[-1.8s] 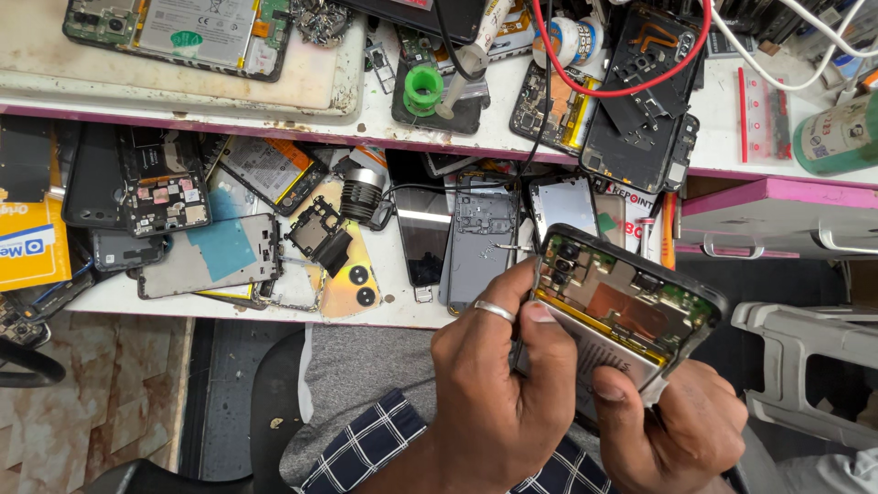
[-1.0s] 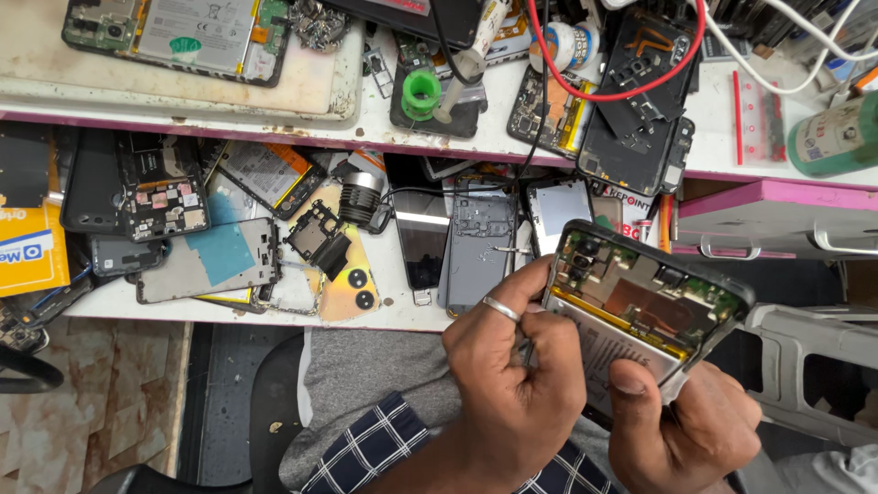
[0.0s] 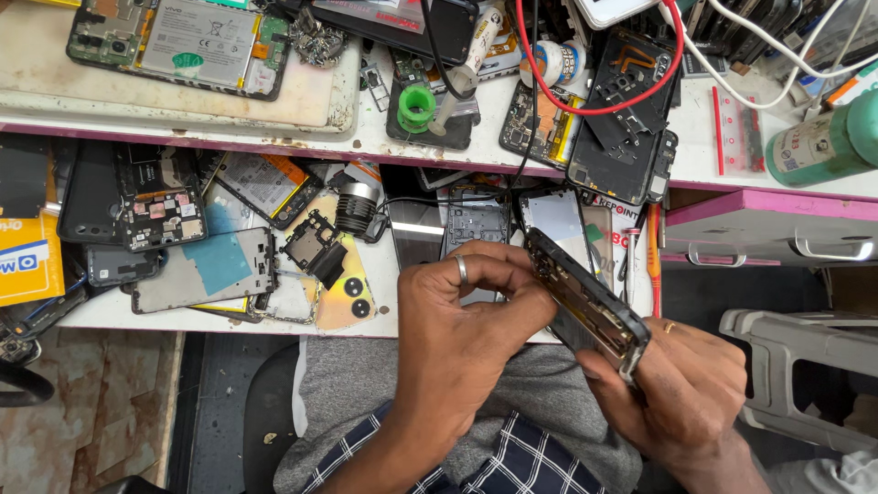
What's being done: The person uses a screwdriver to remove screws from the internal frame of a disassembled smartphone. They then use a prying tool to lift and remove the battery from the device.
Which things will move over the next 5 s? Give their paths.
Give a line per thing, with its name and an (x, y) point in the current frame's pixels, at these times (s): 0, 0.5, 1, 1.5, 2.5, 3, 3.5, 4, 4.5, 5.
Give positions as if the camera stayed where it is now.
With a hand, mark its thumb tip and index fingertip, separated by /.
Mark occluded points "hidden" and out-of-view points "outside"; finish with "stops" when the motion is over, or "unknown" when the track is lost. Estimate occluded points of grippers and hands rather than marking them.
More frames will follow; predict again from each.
opened smartphone with white battery: (586, 310) (627, 304) (620, 310) (603, 322) (612, 333) (610, 332) (609, 321) (602, 337) (620, 343) (642, 366)
left hand: (544, 296)/(541, 290) (564, 307)/(567, 276) (572, 317)/(574, 293) (573, 310)/(567, 292) (574, 341)/(559, 313) (571, 341)/(560, 321) (530, 321)/(550, 284) (540, 335)/(534, 319) (560, 338)/(584, 311) (577, 379)/(602, 352)
right hand: (580, 345)/(613, 333) (659, 325)/(626, 316) (648, 333)/(618, 330) (637, 326)/(590, 327) (645, 342)/(614, 333) (642, 340)/(610, 331) (627, 338)/(624, 340) (617, 336)/(618, 352) (641, 335)/(609, 348) (672, 328)/(629, 347)

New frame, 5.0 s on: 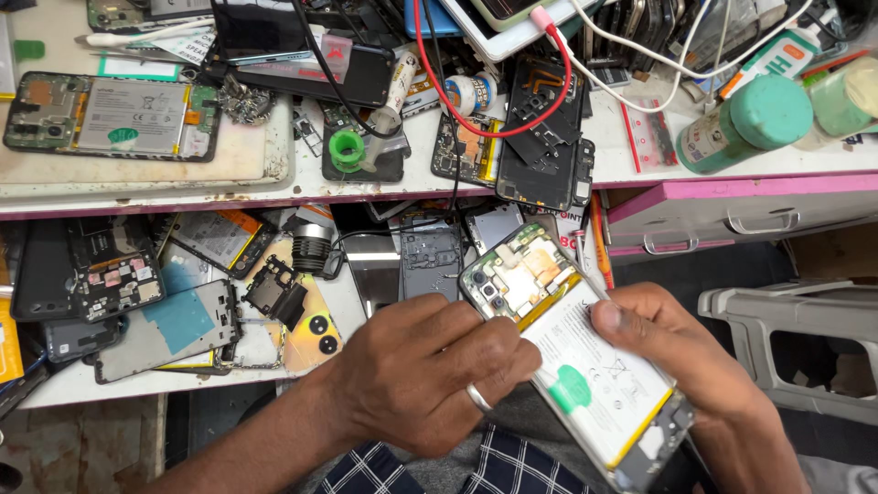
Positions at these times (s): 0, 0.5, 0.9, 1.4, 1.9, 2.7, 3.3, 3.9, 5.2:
opened smartphone with white battery: (576, 357) (594, 349) (583, 358) (584, 351) (571, 342) (577, 343) (536, 298) (536, 314) (542, 324)
left hand: (507, 379)/(522, 350) (537, 385)/(574, 336) (522, 389)/(528, 377) (534, 400)/(553, 377) (534, 410)/(559, 388) (552, 411)/(573, 403) (480, 313)/(486, 289) (489, 332)/(508, 318) (502, 345)/(516, 338)
right hand: (607, 316)/(576, 341) (625, 320)/(596, 341) (593, 347)/(587, 369) (602, 312)/(582, 325) (585, 320)/(570, 347) (603, 310)/(579, 327) (573, 303)/(537, 306) (577, 308)/(543, 321) (576, 311)/(540, 331)

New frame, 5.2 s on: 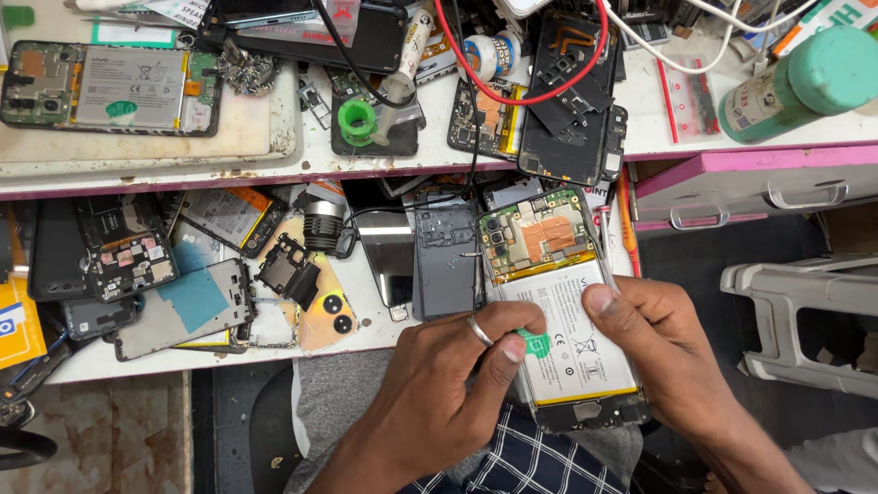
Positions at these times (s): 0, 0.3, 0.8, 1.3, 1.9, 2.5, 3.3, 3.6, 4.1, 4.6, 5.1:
opened smartphone with white battery: (562, 312) (565, 314) (565, 325) (561, 326) (556, 328) (560, 316) (542, 241) (506, 240) (503, 238) (562, 266) (622, 278)
left hand: (520, 335)/(535, 328) (523, 345)/(537, 338) (526, 356)/(539, 341) (528, 360)/(532, 357) (525, 356)/(533, 344) (523, 354)/(527, 350) (496, 277)/(484, 237) (434, 261)/(445, 239) (438, 265)/(442, 240) (518, 297)/(539, 257) (582, 303)/(570, 281)
right hand: (600, 298)/(558, 316) (600, 299)/(559, 323) (597, 299)/(554, 329) (592, 299)/(552, 326) (582, 304)/(552, 339) (584, 306)/(553, 327) (611, 302)/(623, 330) (631, 312)/(628, 335) (661, 329)/(639, 337) (627, 321)/(625, 340) (631, 302)/(622, 296)

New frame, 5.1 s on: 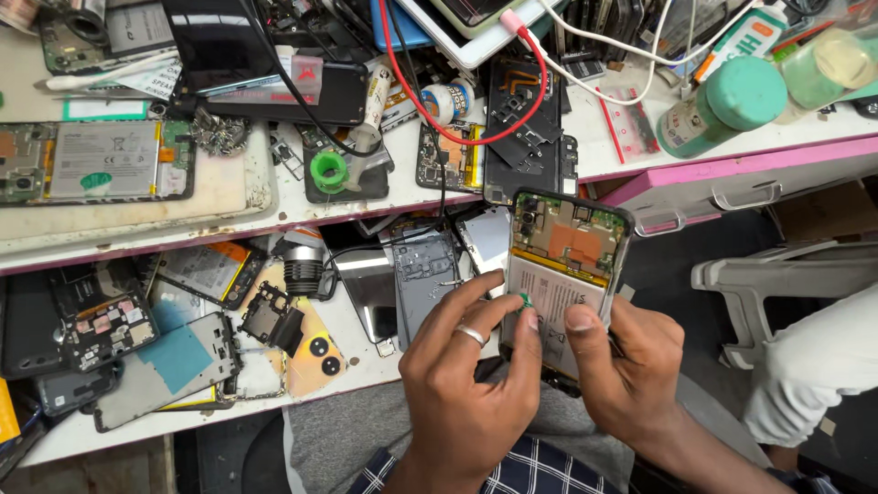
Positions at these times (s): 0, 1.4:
opened smartphone with white battery: (560, 288) (535, 275)
left hand: (526, 317)/(513, 298) (504, 301)/(498, 291)
right hand: (572, 309)/(566, 305) (553, 301)/(569, 318)

